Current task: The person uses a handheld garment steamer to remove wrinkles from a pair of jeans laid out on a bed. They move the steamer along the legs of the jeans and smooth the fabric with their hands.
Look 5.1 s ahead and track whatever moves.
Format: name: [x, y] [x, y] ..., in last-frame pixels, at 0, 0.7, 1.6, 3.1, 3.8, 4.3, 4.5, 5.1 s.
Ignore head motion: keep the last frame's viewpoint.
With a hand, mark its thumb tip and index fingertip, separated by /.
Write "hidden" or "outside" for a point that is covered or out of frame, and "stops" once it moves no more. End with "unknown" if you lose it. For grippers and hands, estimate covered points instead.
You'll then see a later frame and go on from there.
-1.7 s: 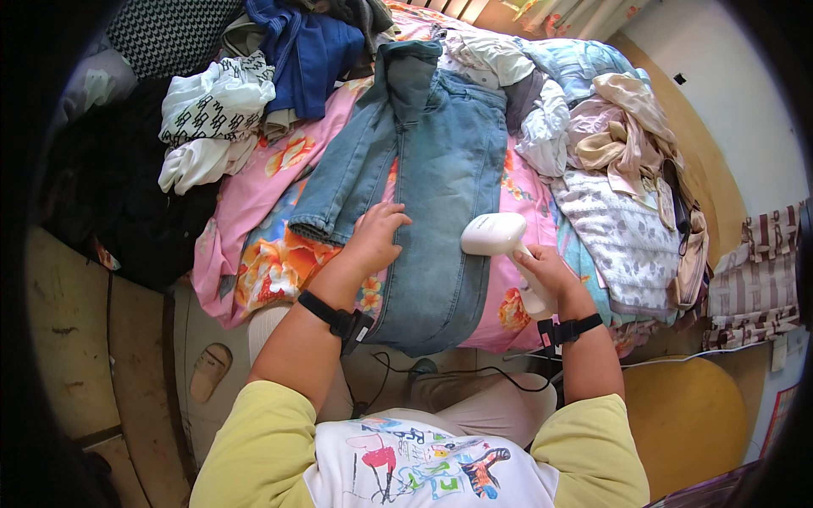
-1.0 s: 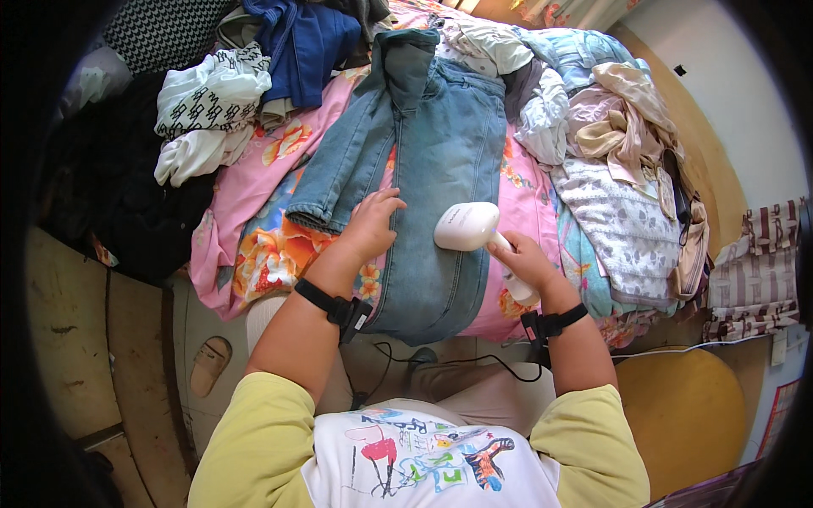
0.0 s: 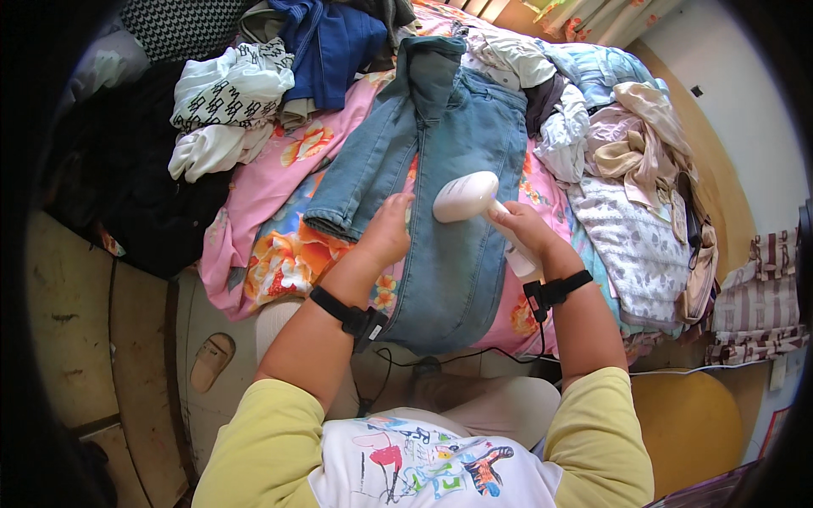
white handheld garment steamer: [490, 212] [507, 223] [486, 220] [487, 274] [486, 229] [481, 277] [479, 273] [477, 265]
left hand: [399, 227]/[412, 198] [403, 223]/[408, 200] [406, 222]/[408, 199] [402, 237]/[415, 213] [400, 240]/[414, 218] [398, 233]/[409, 212] unknown
right hand: [489, 211]/[494, 222] [508, 213]/[504, 231] [491, 208]/[482, 218] [493, 268]/[479, 269] [492, 216]/[478, 222] [486, 265]/[472, 270] [482, 263]/[469, 268] [480, 255]/[468, 260]

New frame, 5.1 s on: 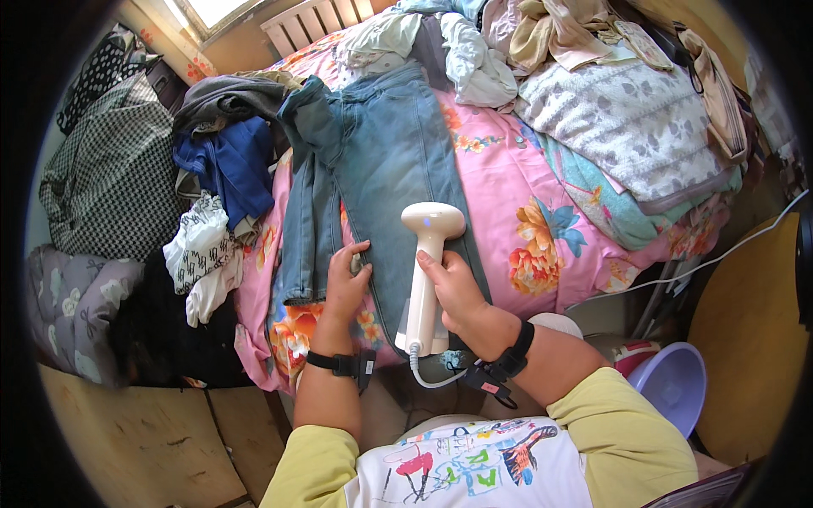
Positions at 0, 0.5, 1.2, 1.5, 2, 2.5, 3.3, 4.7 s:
white handheld garment steamer: [428, 260] [431, 278] [396, 286] [421, 300] [418, 266] [406, 299] [412, 284] [465, 247]
left hand: [369, 269]/[366, 247] [367, 265]/[355, 242] [351, 267]/[350, 246] [351, 264]/[350, 242] [350, 266]/[348, 245] [342, 266]/[343, 244] [338, 262]/[332, 244] [349, 261]/[348, 246]
right hand: [421, 251]/[420, 260] [428, 271]/[425, 278] [388, 281]/[389, 288] [415, 298]/[416, 302] [412, 259]/[413, 267] [397, 296]/[402, 300] [404, 279]/[408, 286] [462, 236]/[458, 242]

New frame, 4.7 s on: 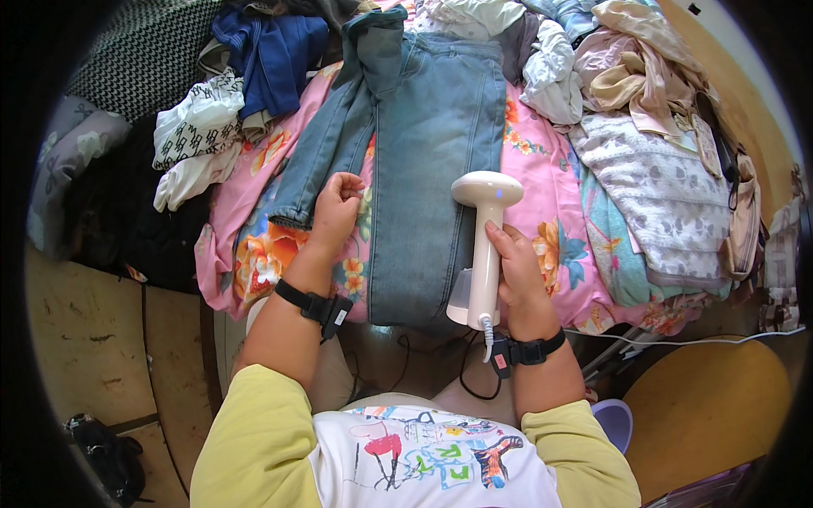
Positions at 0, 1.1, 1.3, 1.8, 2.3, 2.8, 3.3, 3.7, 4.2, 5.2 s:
white handheld garment steamer: [486, 235] [446, 246] [426, 236] [431, 275] [471, 251] [470, 203] [476, 253] [479, 268] [478, 269] [482, 288]
left hand: [354, 200]/[361, 184] [357, 203]/[363, 186] [354, 203]/[360, 187] [359, 200]/[365, 183] [358, 202]/[365, 185] [352, 205]/[361, 189] [359, 201]/[365, 187] [358, 202]/[365, 188] [359, 202]/[363, 189] [373, 329]/[373, 315]
right hand: [490, 224]/[480, 228] [445, 239]/[437, 243] [422, 230]/[416, 236] [429, 273]/[422, 271] [472, 243]/[462, 246] [474, 185]/[462, 200] [478, 244]/[467, 252] [481, 263]/[471, 267] [479, 259]/[467, 262] [482, 280]/[469, 284]

